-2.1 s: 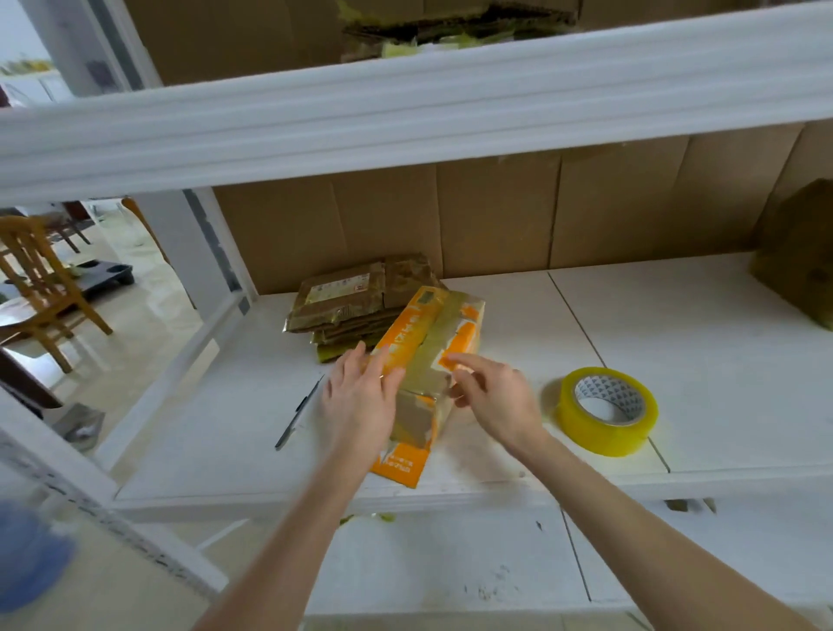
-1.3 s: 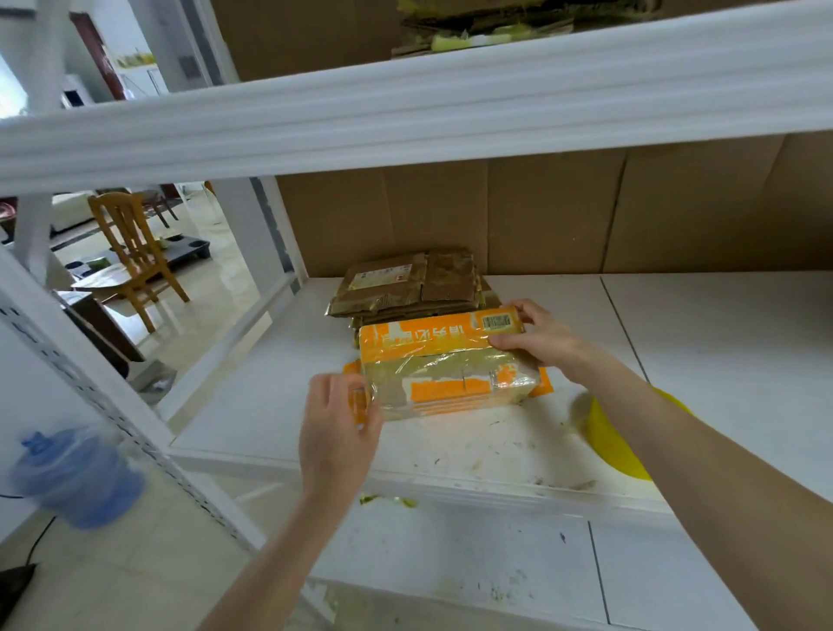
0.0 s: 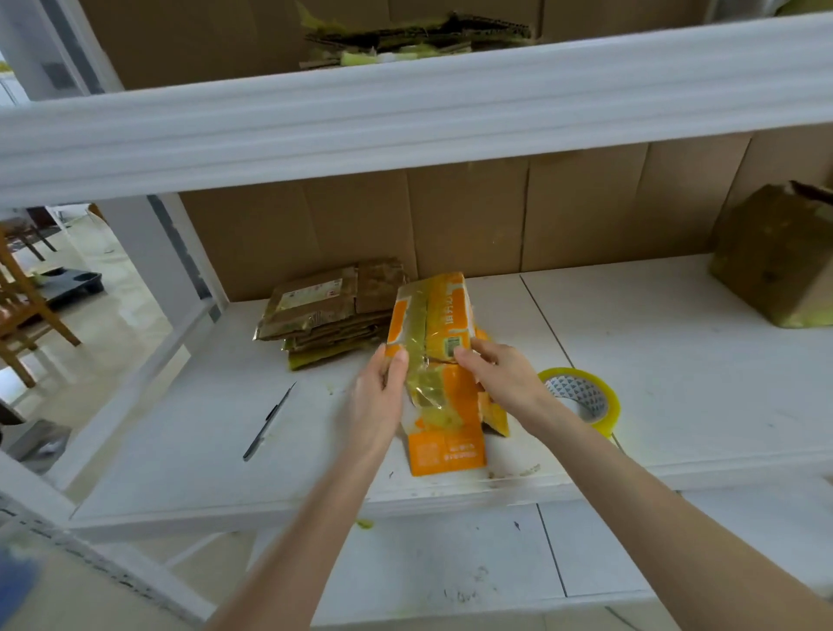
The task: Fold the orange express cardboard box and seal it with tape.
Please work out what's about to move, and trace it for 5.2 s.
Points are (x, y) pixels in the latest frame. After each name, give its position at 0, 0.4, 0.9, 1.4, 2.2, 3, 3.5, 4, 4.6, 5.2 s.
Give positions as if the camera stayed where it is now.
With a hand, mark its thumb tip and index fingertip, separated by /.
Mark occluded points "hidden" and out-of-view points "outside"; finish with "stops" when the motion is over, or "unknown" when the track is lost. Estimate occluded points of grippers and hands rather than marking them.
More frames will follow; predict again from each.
yellow tape roll: (579, 401) (579, 401) (579, 401) (568, 407) (535, 342) (546, 331) (560, 378) (562, 372) (525, 364) (496, 390)
left hand: (402, 348)/(406, 343) (426, 378)/(399, 338) (443, 394)/(437, 343) (441, 390)/(440, 347) (448, 375)/(435, 324) (442, 289)/(447, 297) (365, 314)/(372, 325) (333, 349)/(341, 359) (347, 376)/(354, 382) (372, 371)/(382, 380)
right hand: (457, 341)/(455, 344) (463, 355)/(452, 353) (466, 355)/(457, 348) (534, 415)/(552, 397) (511, 339)/(519, 320) (519, 343)/(513, 342) (516, 356)/(523, 369) (504, 342)/(502, 325) (498, 346)/(494, 333) (482, 367)/(481, 355)

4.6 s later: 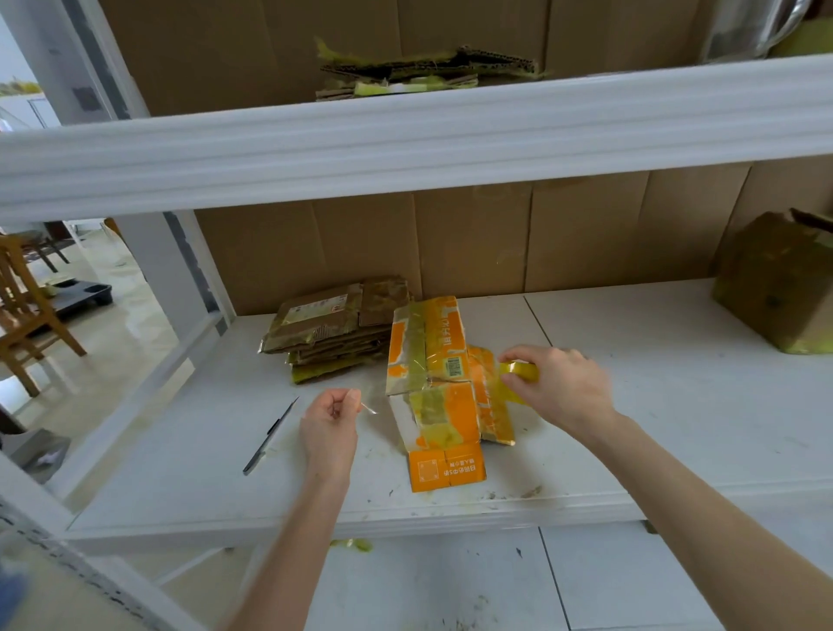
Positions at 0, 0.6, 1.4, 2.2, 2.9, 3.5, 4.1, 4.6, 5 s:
yellow tape roll: (527, 381) (503, 410) (533, 408) (534, 399) (541, 407) (548, 405) (565, 395) (539, 396) (547, 394)
thin metal craft knife: (269, 437) (269, 437) (269, 437) (269, 437) (468, 401) (493, 402) (393, 342) (341, 399) (308, 434)
left hand: (351, 391)/(357, 396) (375, 386)/(385, 396) (441, 420)/(451, 380) (333, 406)/(320, 382) (455, 417)/(459, 382) (473, 417)/(484, 393) (376, 359)/(376, 343) (379, 349)/(380, 341) (517, 353)/(517, 338)
right hand: (501, 365)/(497, 352) (484, 385)/(484, 374) (513, 400)/(517, 374) (512, 379)/(517, 379) (516, 377)/(523, 385) (523, 373)/(523, 383) (548, 352)/(551, 354) (528, 358)/(532, 360) (537, 361)/(542, 362)

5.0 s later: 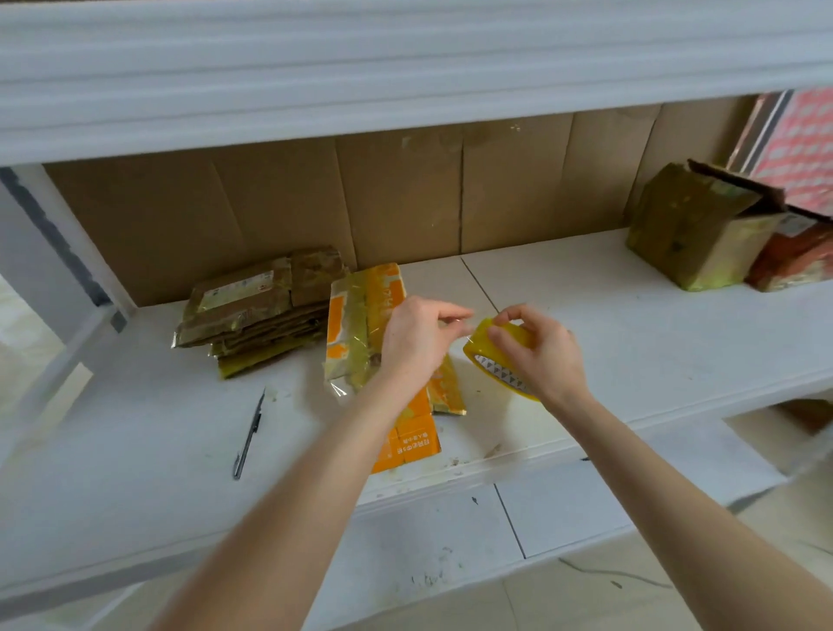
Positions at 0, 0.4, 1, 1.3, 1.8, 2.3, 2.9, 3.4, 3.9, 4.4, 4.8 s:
orange cardboard box: (374, 354) (374, 354) (395, 360) (399, 364) (394, 374) (395, 372) (396, 361) (404, 356) (453, 266) (568, 227) (626, 234)
yellow tape roll: (505, 358) (503, 342) (525, 372) stops
left hand: (471, 319)/(468, 303) (468, 318)/(458, 320) (398, 376)/(370, 331) (393, 374)/(337, 346) (347, 381)/(331, 348) (355, 385)/(335, 356) (357, 358)/(359, 362) (364, 347)/(378, 356) (435, 262)/(424, 248) (591, 235)/(573, 217) (638, 238)/(652, 238)
right hand: (490, 325)/(495, 325) (485, 330)/(494, 295) (404, 377)/(430, 331) (422, 361)/(438, 331) (438, 377)/(431, 357) (425, 389)/(432, 367) (419, 360)/(433, 357) (421, 346)/(428, 346) (498, 282)/(489, 275) (653, 224)/(650, 199) (673, 236)/(654, 212)

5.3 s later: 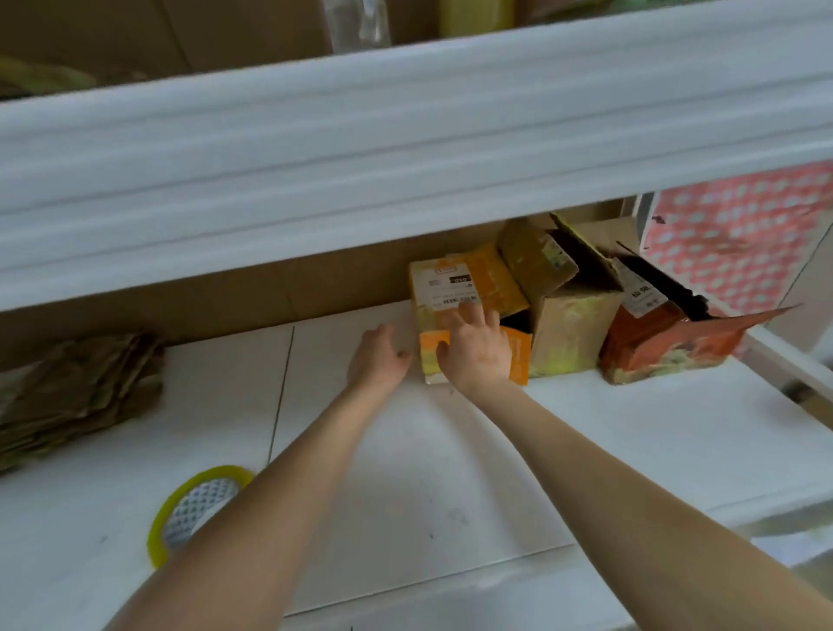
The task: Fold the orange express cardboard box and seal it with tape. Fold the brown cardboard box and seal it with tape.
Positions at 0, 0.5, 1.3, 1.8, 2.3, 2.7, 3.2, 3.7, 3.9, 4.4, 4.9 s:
brown cardboard box with white label: (72, 384) (72, 384) (72, 384) (72, 384) (81, 371) (70, 351) (81, 405) (28, 484) (22, 490) (24, 510) (37, 504)
left hand: (405, 348)/(389, 325) (223, 409)/(219, 370) outside outside outside outside outside outside outside outside outside
right hand: (444, 342)/(442, 309) (270, 392)/(273, 356) outside/(11, 457) (12, 454)/(54, 424) (38, 382)/(35, 405) (3, 392)/(7, 379) outside outside outside outside outside

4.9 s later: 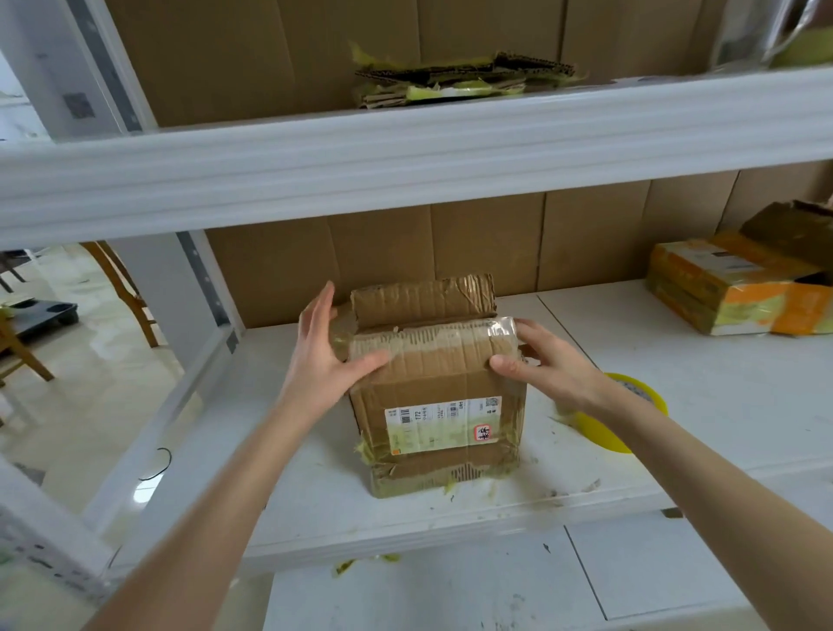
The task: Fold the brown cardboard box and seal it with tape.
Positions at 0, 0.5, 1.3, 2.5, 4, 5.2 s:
yellow tape roll: (622, 411) (622, 411) (622, 411) (622, 411) (622, 411) (473, 336)
brown cardboard box with white label: (437, 393) (439, 401) (426, 408) (450, 403) (451, 421) (454, 420)
left hand: (393, 350)/(337, 282) (399, 361)/(395, 330) (393, 364)/(391, 336) (381, 427)/(367, 419) (439, 395)/(421, 354) (399, 323)/(410, 351)
right hand: (489, 356)/(481, 332) (477, 364)/(468, 319) (461, 397)/(463, 346) (493, 381)/(484, 332) (477, 391)/(481, 354) (430, 298)/(431, 307)

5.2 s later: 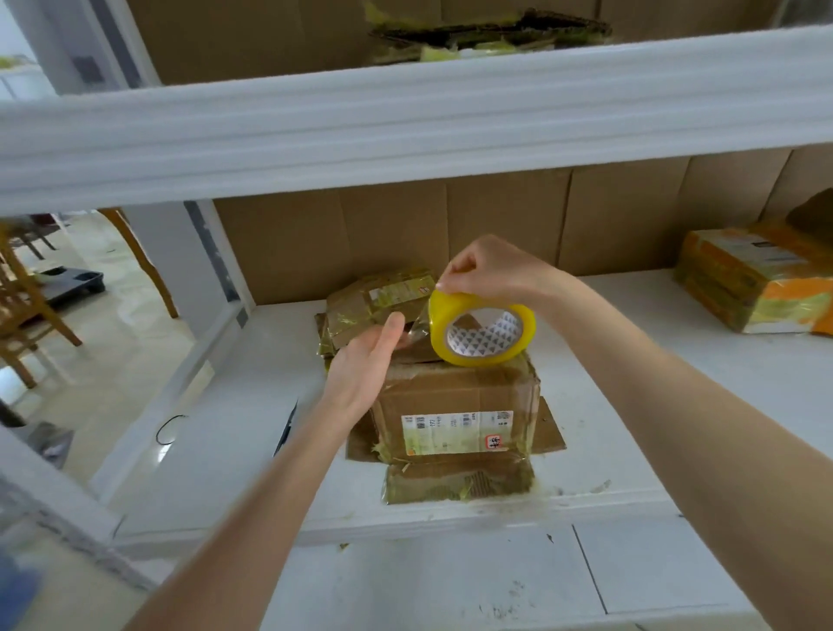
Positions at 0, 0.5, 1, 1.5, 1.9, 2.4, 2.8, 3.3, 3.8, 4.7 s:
yellow tape roll: (480, 325) (457, 317) (477, 317) (476, 321) (469, 318) (484, 318) (581, 330) (585, 339) (602, 348) (626, 389)
brown cardboard box with white label: (456, 414) (454, 413) (454, 413) (454, 413) (459, 415) (461, 415) (463, 414) (470, 415) (467, 410) (477, 403)
left hand: (401, 309)/(413, 338) (394, 330)/(399, 338) (346, 365)/(348, 370) (361, 367)/(351, 358) (437, 396)/(405, 329) (428, 388)/(412, 336) (429, 388)/(431, 343) (459, 390)/(444, 336) (550, 399)/(481, 335) (554, 397)/(526, 342)
right hand: (435, 284)/(437, 294) (454, 320)/(460, 277) (442, 304)/(443, 269) (438, 312)/(450, 278) (476, 328)/(480, 308) (493, 312)/(491, 266) (568, 314)/(539, 287) (580, 316)/(547, 289) (605, 314)/(584, 303) (595, 345)/(588, 348)

